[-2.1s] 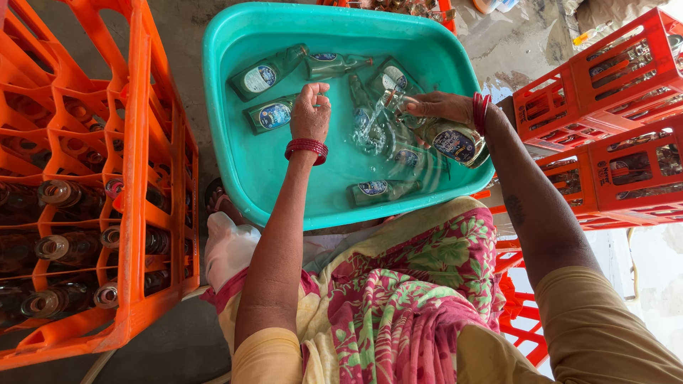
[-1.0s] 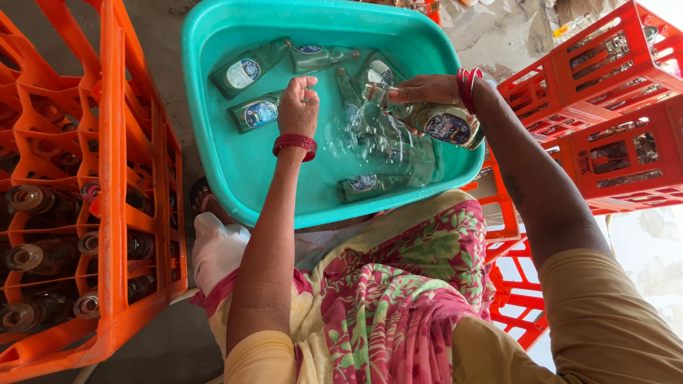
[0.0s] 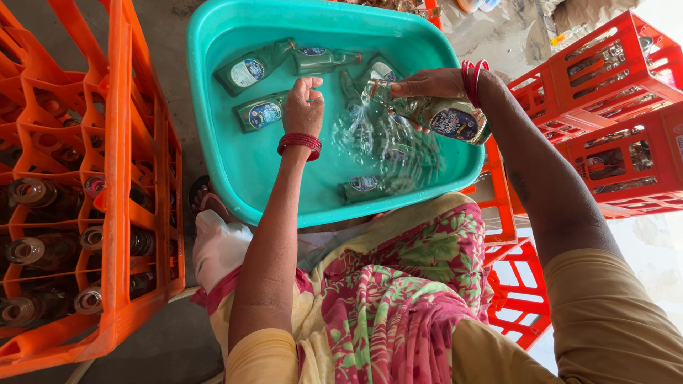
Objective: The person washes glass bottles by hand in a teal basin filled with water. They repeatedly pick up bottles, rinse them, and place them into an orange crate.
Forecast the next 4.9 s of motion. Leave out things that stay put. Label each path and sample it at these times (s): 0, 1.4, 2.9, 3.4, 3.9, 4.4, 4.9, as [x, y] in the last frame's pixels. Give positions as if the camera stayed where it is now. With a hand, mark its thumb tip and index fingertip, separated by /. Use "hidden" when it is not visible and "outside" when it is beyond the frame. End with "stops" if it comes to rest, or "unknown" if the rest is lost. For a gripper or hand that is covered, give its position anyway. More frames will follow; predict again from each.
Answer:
clear glass bottle with blue label: [435, 113] [313, 150] [306, 139] [309, 140] [307, 142] [303, 144] [297, 132]
left hand: [316, 98]/[317, 83] [263, 133]/[253, 140] [265, 109]/[256, 117] [282, 119]/[274, 117] [279, 118]/[275, 112] [269, 121]/[257, 128] [278, 111]/[266, 101]
right hand: [395, 88]/[394, 101] [299, 164]/[288, 137] [278, 148]/[277, 125] [292, 137]/[287, 114] [295, 126]/[291, 117] [294, 134]/[293, 122] [281, 145]/[292, 116]

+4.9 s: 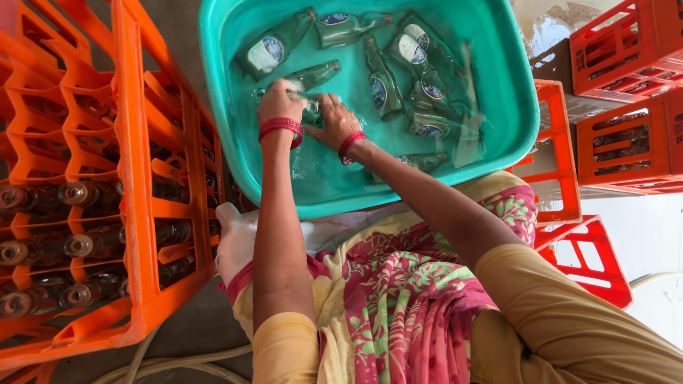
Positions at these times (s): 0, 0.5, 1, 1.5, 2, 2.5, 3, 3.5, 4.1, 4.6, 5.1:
clear glass bottle with blue label: [326, 117] [371, 81] [348, 101] [340, 114] [340, 117] [340, 121] [346, 130] [311, 93] [361, 68] [411, 102] [416, 100]
left hand: [304, 96]/[290, 86] [328, 73]/[325, 68] [371, 122]/[351, 112] [266, 88]/[266, 83] [276, 86]/[264, 73] [276, 84]/[264, 70] [276, 84]/[264, 70] [240, 60]/[229, 43] [255, 71]/[251, 56] [263, 73]/[260, 59] [267, 75]/[262, 59]
right hand: [309, 132]/[320, 99] [384, 38]/[376, 23] [330, 94]/[339, 52] [331, 126]/[319, 94] [335, 132]/[328, 103] [337, 137]/[331, 110] [338, 142]/[328, 120] [298, 100]/[298, 60] [346, 70]/[335, 16] [388, 120]/[367, 71] [396, 121]/[370, 75]

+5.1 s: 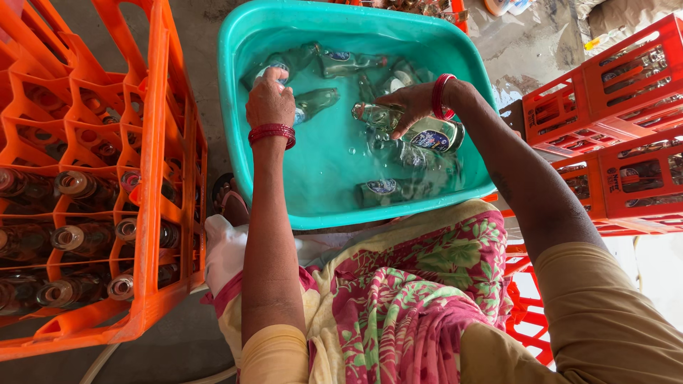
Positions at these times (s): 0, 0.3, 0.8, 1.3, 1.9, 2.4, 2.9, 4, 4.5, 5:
clear glass bottle with blue label: [412, 126] [414, 124] [418, 119] [420, 115] [418, 106] [419, 101] [414, 99] [393, 96] [336, 106] [283, 115]
left hand: [286, 89]/[283, 76] [286, 90]/[283, 75] [285, 90]/[282, 75] [286, 91]/[283, 77] [284, 90]/[283, 78] [284, 91]/[282, 78] [318, 88]/[316, 89] [318, 71]/[320, 71] [317, 77]/[294, 57] unknown
right hand: [395, 141]/[373, 102] [396, 141]/[374, 102] [401, 136]/[374, 103] [405, 133]/[376, 98] [403, 127]/[372, 91] [406, 123]/[374, 86] [404, 118]/[370, 86] [440, 93]/[417, 67] [384, 150]/[386, 114] [363, 171]/[358, 158]

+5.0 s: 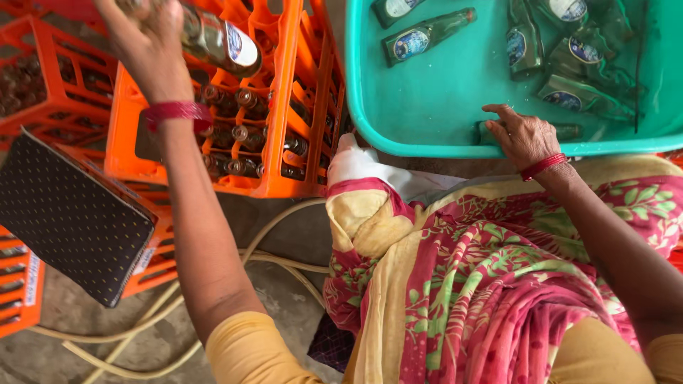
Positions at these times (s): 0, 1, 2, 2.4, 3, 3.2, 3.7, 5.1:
clear glass bottle with blue label: [389, 47] [308, 64] stops
clear glass bottle with blue label: [424, 37] [424, 37] [455, 54] [459, 54] [456, 61] [458, 60] [452, 58] [464, 74]
right hand: [488, 124]/[488, 107] [478, 50]/[472, 11] [446, 71]/[462, 33] [450, 61]/[467, 46] [459, 56]/[448, 42] [461, 47]/[458, 23] [439, 59]/[451, 45] [454, 82]/[467, 50]

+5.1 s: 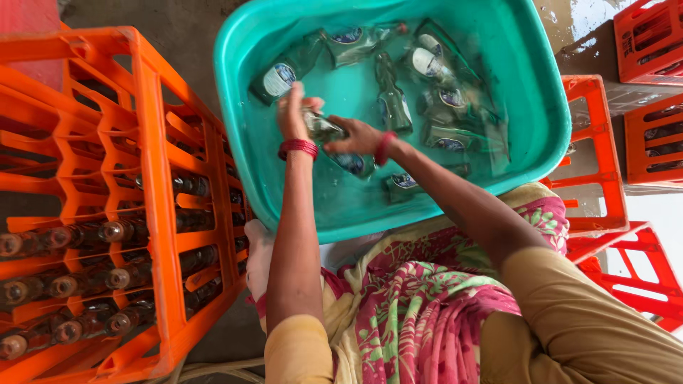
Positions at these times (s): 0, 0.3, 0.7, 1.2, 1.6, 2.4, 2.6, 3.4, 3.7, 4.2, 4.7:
clear glass bottle with blue label: [337, 142] [370, 87] [422, 112] [447, 118] [451, 111] [436, 109] [396, 105] [444, 115] [452, 114] [458, 104] [466, 101]
left hand: [299, 80]/[305, 87] [329, 72]/[328, 60] [319, 56]/[314, 46] [306, 63]/[303, 49] [313, 68]/[312, 54] [392, 94]/[395, 68] [386, 77]/[369, 57] [336, 64]/[331, 58] [337, 64]/[332, 59] [347, 66]/[341, 61] [378, 81]/[390, 67]
right hand: [332, 150]/[331, 117] [368, 106]/[367, 83] [414, 120]/[408, 92] [442, 135]/[435, 107] [448, 129]/[437, 92] [423, 99]/[418, 120] [397, 121]/[388, 68] [422, 126]/[409, 91] [434, 130]/[411, 99] [437, 123]/[414, 81] [439, 120]/[419, 83]

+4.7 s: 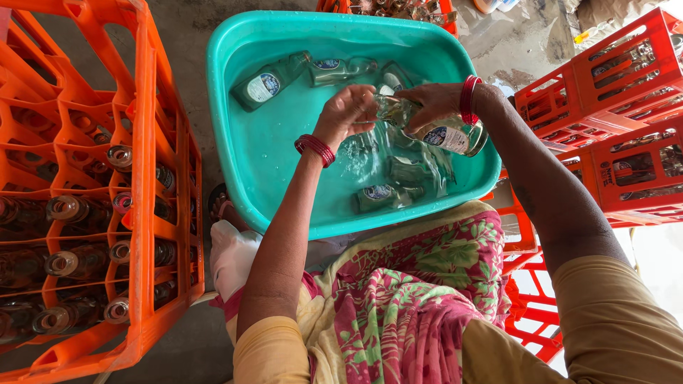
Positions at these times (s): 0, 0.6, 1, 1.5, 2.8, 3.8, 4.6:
clear glass bottle with blue label: [429, 125] [436, 115] [441, 117] [437, 121] [427, 117] [434, 102] [387, 118]
left hand: [363, 98]/[369, 92] [355, 131]/[358, 127] [345, 137]/[344, 132] [353, 125]/[345, 132] [360, 91]/[361, 94] [363, 87]/[368, 93] [352, 98]/[347, 80]
right hand: [409, 135]/[391, 108] [419, 126]/[400, 101] [424, 128]/[406, 97] [419, 131]/[402, 102] [407, 131]/[398, 104] [411, 119]/[398, 85] [434, 117]/[403, 116]

